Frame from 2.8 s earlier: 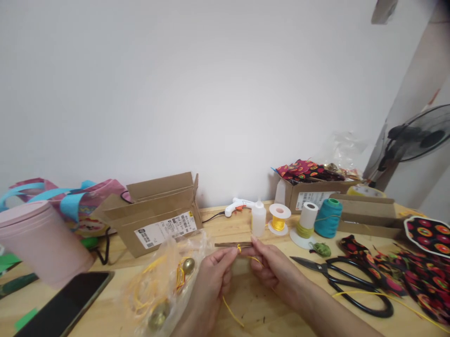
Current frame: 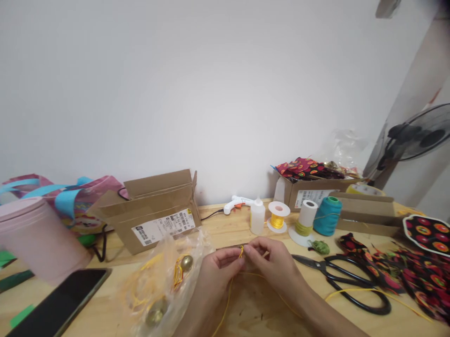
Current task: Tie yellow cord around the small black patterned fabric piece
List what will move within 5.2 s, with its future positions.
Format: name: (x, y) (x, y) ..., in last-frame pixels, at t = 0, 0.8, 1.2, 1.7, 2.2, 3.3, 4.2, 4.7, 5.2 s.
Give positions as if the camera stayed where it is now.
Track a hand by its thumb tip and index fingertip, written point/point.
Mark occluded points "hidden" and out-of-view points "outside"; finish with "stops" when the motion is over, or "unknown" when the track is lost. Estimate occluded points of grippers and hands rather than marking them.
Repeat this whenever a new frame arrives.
yellow cord: (242, 252) (245, 256) (238, 257) (237, 255) (240, 255) (240, 253) (236, 250) (239, 264) (246, 260)
left hand: (248, 258)/(247, 252) (244, 254)/(252, 253) (244, 254)/(246, 255) (239, 250)/(241, 251) (245, 254)/(243, 258) (247, 253)/(244, 261) (244, 250)/(242, 261) (240, 251)/(241, 259) (242, 254)/(244, 260)
right hand: (248, 247)/(247, 258) (246, 251)/(245, 260) (248, 271)/(237, 282) (246, 256)/(242, 266) (244, 256)/(243, 261) (243, 250)/(242, 259) (240, 252)/(235, 251) (249, 279)/(255, 288) unknown

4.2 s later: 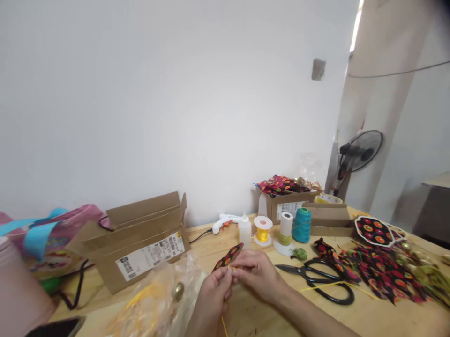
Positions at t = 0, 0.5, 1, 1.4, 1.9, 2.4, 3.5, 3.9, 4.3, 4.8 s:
small black patterned fabric piece: (229, 256) (226, 266) (226, 266) (227, 263) (230, 264) (229, 266) (230, 263) stops
yellow cord: (229, 268) (233, 281) (239, 277) (234, 275) (234, 275) (236, 275) (235, 269) (233, 275) stops
left hand: (237, 266)/(236, 279) (232, 268)/(234, 277) (235, 271)/(237, 277) (234, 273)/(236, 279) (236, 275)/(241, 278) (235, 273)/(236, 277) (234, 272)/(233, 278) (237, 276)/(239, 282) (237, 268)/(237, 289) (234, 271)/(231, 271)
right hand: (233, 268)/(228, 269) (243, 293)/(249, 302) unknown

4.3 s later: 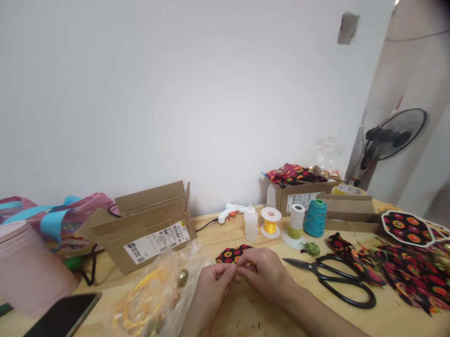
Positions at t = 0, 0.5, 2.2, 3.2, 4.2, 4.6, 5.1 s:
left hand: (239, 261)/(240, 281) (236, 263)/(234, 262) (237, 264)/(232, 258) (237, 267)/(236, 279) (239, 268)/(240, 277) (238, 267)/(238, 271) (238, 267)/(239, 273)
right hand: (241, 270)/(239, 273) (241, 265)/(238, 269) (256, 267)/(256, 266) (252, 247)/(251, 255) (243, 264)/(242, 271) (247, 261)/(245, 267) (244, 260)/(241, 268)

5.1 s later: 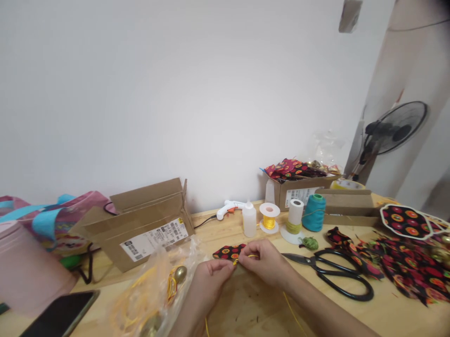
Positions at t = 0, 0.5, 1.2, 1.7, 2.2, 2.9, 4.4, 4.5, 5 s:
left hand: (236, 263)/(237, 269) (237, 264)/(239, 269) (238, 262)/(240, 268) (234, 261)/(238, 269) (236, 260)/(242, 260) (235, 260)/(237, 260) (234, 259)/(232, 274) (233, 260)/(234, 267) (224, 266)/(226, 247)
right hand: (242, 256)/(239, 264) (241, 255)/(239, 264) (240, 256)/(237, 261) (237, 260)/(234, 264) (239, 252)/(238, 257) (241, 247)/(241, 252) (237, 263)/(232, 264) (238, 264)/(233, 266) (237, 271)/(227, 269)

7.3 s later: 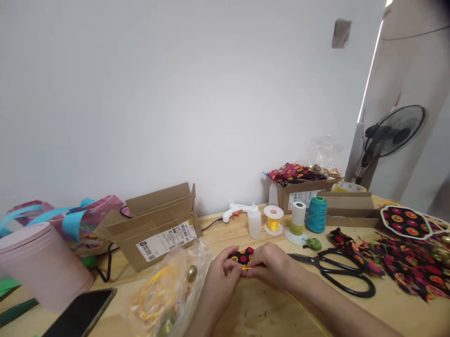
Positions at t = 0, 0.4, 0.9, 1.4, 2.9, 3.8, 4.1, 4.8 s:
yellow cord: (245, 269) (245, 266) (245, 258) (242, 255) (247, 259) (242, 260) (245, 262) (247, 260)
left hand: (244, 265)/(240, 249) (245, 265)/(244, 273) (247, 262)/(248, 266) (244, 258)/(244, 261) (247, 263)/(252, 260) (246, 261)/(248, 258) (248, 264)/(251, 265) (248, 262)/(252, 260)
right hand: (248, 272)/(251, 279) (257, 249)/(256, 258) (254, 244)/(255, 250) (260, 236)/(259, 240) (249, 252)/(246, 260) (245, 256)/(242, 262) (246, 254)/(245, 263) (247, 251)/(247, 261)

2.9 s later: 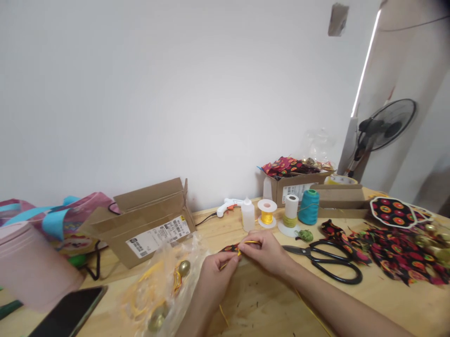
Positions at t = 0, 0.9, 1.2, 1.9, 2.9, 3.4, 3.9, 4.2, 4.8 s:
left hand: (239, 256)/(245, 252) (238, 254)/(241, 251) (240, 257)/(243, 258) (240, 255)/(244, 253) (241, 257)/(244, 260) (238, 251)/(236, 270) (237, 254)/(233, 252) (236, 252)/(230, 244) (239, 260)/(233, 249)
right hand: (241, 245)/(239, 253) (238, 249)/(235, 255) (238, 247)/(237, 256) (240, 244)/(239, 254) (246, 249)/(235, 251) (239, 258)/(239, 258) (236, 259)/(237, 259) (237, 254)/(238, 263) (254, 250)/(254, 258)

